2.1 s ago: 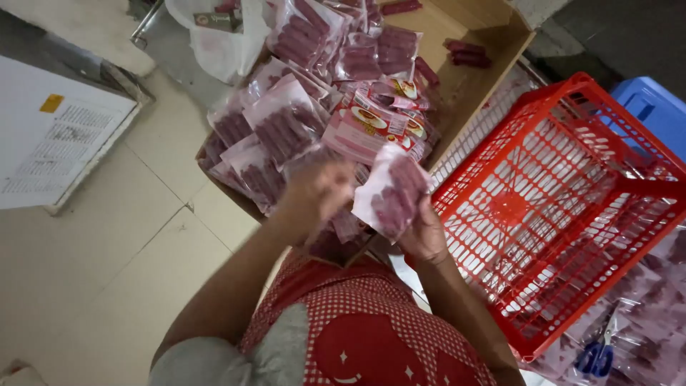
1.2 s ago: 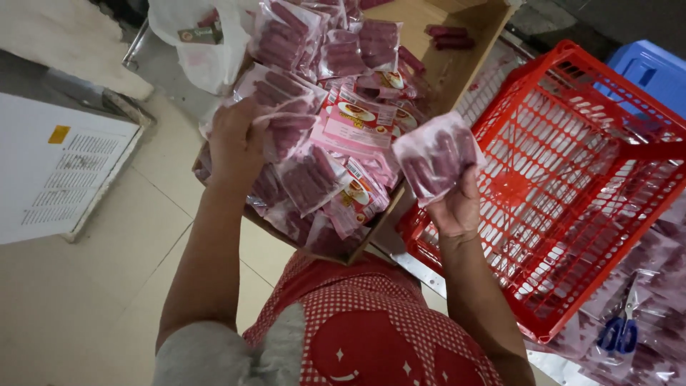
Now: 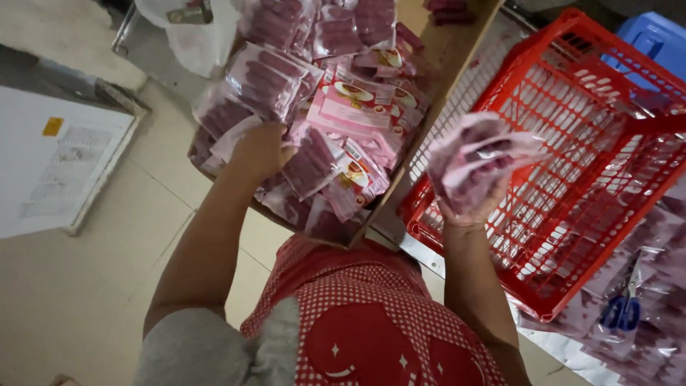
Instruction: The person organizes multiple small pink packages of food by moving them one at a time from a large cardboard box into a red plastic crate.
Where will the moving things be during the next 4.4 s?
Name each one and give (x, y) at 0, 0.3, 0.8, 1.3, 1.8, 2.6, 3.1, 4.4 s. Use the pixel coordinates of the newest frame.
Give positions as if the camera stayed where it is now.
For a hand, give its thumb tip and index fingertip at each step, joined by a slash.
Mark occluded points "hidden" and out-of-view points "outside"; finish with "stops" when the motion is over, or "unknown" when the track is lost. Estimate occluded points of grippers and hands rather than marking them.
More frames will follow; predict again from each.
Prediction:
bunch of pink sausage packets: (477, 163) (485, 186) (475, 180) (443, 182) (477, 175) (492, 151) (579, 166) (650, 143)
pink sausage packet: (313, 162) (312, 161) (304, 132) (408, 176) hidden hidden hidden hidden
pink sausage packet: (270, 81) (270, 81) (270, 81) (270, 81) (272, 79) (396, 84) (548, 145) hidden
left hand: (293, 147)/(284, 132) (300, 147)/(283, 139) (292, 133)/(284, 142) (401, 173)/(398, 174) (248, 102)/(244, 97) (379, 123)/(391, 103) (572, 161)/(557, 136) (618, 150)/(643, 132)
right hand: (512, 147)/(481, 133) (507, 172)/(482, 158) (501, 184)/(487, 171) (492, 151)/(433, 120) (553, 146)/(517, 118) (515, 157)/(494, 129) (589, 184)/(575, 161) (642, 145)/(598, 156)

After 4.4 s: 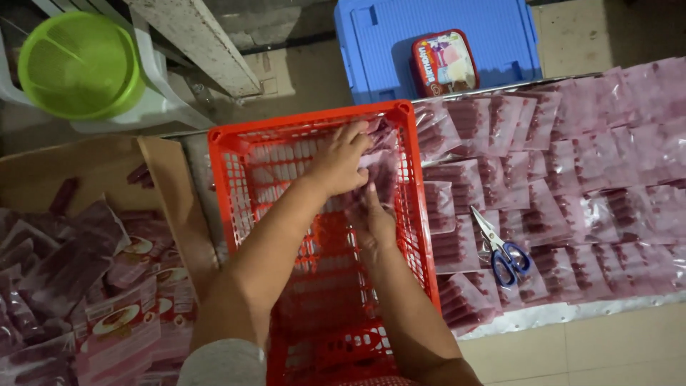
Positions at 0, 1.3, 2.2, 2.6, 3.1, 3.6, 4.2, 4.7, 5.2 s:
bunch of pink sausage packets: (373, 161) (358, 158) (361, 159) (362, 150) (355, 161) stops
bunch of pink sausage packets: hidden hidden hidden hidden hidden hidden (49, 360) outside outside
left hand: (366, 173)/(368, 146) (355, 203)/(320, 186) (328, 172)/(349, 178) (345, 152)/(356, 155) (340, 201)/(347, 202) outside (17, 380)/(10, 373) outside outside
right hand: (367, 169)/(362, 183) (398, 212)/(417, 187) (397, 228)/(406, 209) (393, 225)/(403, 207) (396, 227)/(417, 200) (251, 330)/(244, 314) outside/(144, 378) outside/(125, 365) outside

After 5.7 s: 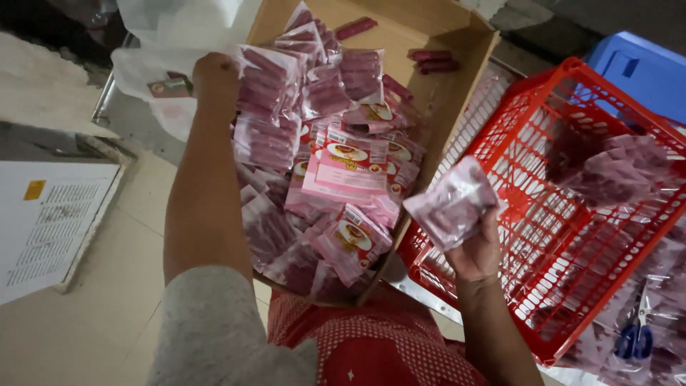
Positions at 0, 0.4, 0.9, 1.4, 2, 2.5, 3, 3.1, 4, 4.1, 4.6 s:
bunch of pink sausage packets: (453, 203) (418, 154) (403, 186) (417, 177) (419, 167) (406, 176) (434, 180) (441, 182) (449, 169) (448, 166) (467, 169)
pink sausage packet: (266, 81) (323, 82) (400, 188) (415, 176) (416, 165) hidden hidden hidden hidden hidden hidden
pink sausage packet: hidden hidden (269, 78) (270, 81) (348, 124) (403, 174) hidden hidden hidden hidden hidden
left hand: (230, 65)/(235, 70) (289, 70)/(299, 67) (273, 136)/(277, 135) (251, 120)/(239, 97) (314, 105)/(317, 105) (401, 167)/(387, 122) (257, 93)/(255, 107) (254, 83)/(247, 101) (401, 165)/(403, 169) (355, 113)/(355, 118) (313, 72)/(305, 70)
right hand: (493, 210)/(463, 174) (485, 169)/(425, 120) (429, 181)/(408, 163) (462, 169)/(430, 158) (482, 178)/(426, 136) (426, 168)/(403, 162) (471, 163)/(454, 148) (476, 162)/(465, 138) (467, 167)/(450, 153) (469, 169)/(451, 155) (484, 172)/(474, 154)

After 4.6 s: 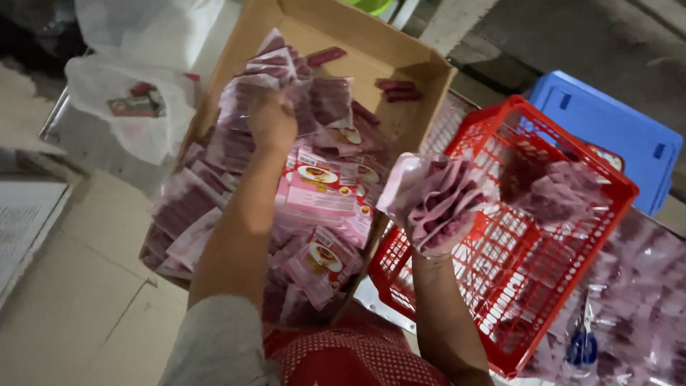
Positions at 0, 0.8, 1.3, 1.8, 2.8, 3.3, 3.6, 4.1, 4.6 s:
bunch of pink sausage packets: (437, 200) (488, 222) (528, 259) (531, 254) (551, 236) (538, 232) stops
bunch of pink sausage packets: hidden hidden hidden hidden hidden hidden hidden (266, 119) (250, 110)
pink sausage packet: (252, 102) (480, 204) hidden hidden hidden hidden hidden hidden hidden
left hand: (288, 101)/(280, 99) (490, 172)/(487, 156) (572, 284)/(541, 220) (531, 278)/(548, 243) (558, 248)/(600, 224) (526, 246)/(516, 220) (503, 255)/(505, 229) (319, 201)/(318, 192) (234, 124)/(236, 127)
right hand: (453, 204)/(443, 186) (528, 235)/(519, 227) (528, 256)/(522, 242) (522, 269)/(524, 244) (515, 247)/(504, 241) (530, 246)/(521, 237) (503, 250)/(500, 251) (465, 238)/(464, 233) (427, 241)/(426, 235)

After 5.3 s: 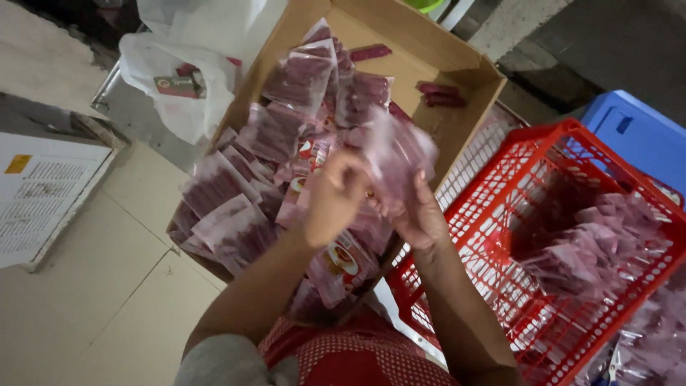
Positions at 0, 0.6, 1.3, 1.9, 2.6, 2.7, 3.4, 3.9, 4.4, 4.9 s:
bunch of pink sausage packets: (397, 159) (457, 207) (460, 167) (512, 209) (531, 219) (527, 213) (516, 233) (530, 250) (513, 218) (509, 233)
pink sausage packet: (300, 79) (302, 81) (461, 151) (520, 204) hidden hidden hidden hidden hidden hidden
pink sausage packet: (367, 96) (367, 96) (367, 96) (362, 99) (386, 75) (408, 75) (523, 241) hidden hidden hidden
pink sausage packet: hidden hidden (330, 64) (330, 64) (330, 64) (330, 64) (330, 64) (311, 71) (361, 55) (574, 248)
left hand: (365, 165)/(364, 167) (282, 79)/(282, 94) (421, 153)/(411, 145) (344, 111)/(340, 108) (380, 71)/(380, 81) (398, 71)/(395, 80) (353, 103)/(353, 103) (289, 86)/(283, 99) (327, 71)/(325, 68) (509, 235)/(499, 233)
right hand: (425, 171)/(398, 166) (498, 210)/(470, 183) (516, 214)/(478, 175) (563, 219)/(536, 201) (582, 238)/(551, 194) (581, 236)/(546, 191) (545, 224)/(522, 199) (603, 271)/(574, 222) (594, 248)/(540, 199) (584, 263)/(525, 207)

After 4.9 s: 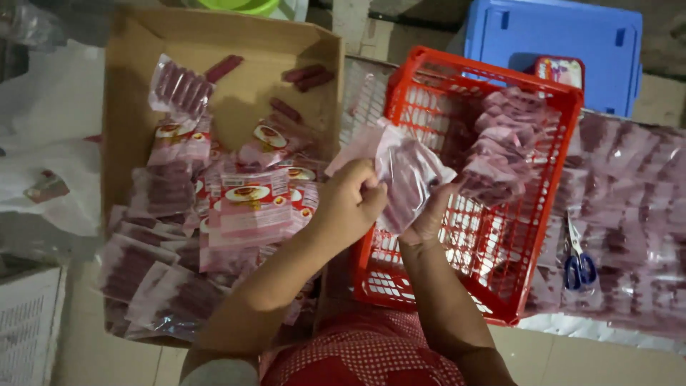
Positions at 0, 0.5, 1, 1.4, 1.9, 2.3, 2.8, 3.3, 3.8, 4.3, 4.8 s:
bunch of pink sausage packets: (399, 177) (427, 198) (463, 234) (472, 216) (480, 209) (486, 211) stops
pink sausage packet: (402, 177) (471, 205) hidden hidden hidden hidden hidden hidden hidden hidden hidden
pink sausage packet: (180, 89) (180, 89) (180, 89) (180, 89) (180, 89) (180, 89) (180, 89) (180, 90) (164, 87) (290, 141) (321, 132)
left hand: (383, 184)/(372, 186) (426, 204)/(422, 148) (477, 247)/(509, 199) (492, 229)/(522, 217) (490, 207)/(517, 181) (250, 185)/(245, 179) (168, 153)/(170, 151) (171, 108)/(169, 101) (149, 79)/(143, 89) (217, 163)/(202, 142) (208, 158)/(202, 147)
right hand: (460, 175)/(404, 147) (486, 207)/(444, 182) (486, 246)/(477, 224) (482, 239)/(471, 240) (478, 226)/(473, 228) (477, 234)/(470, 233) (419, 209)/(416, 208) (381, 200)/(379, 194) (255, 116)/(256, 91) (316, 119)/(294, 121) (355, 119)/(336, 115)

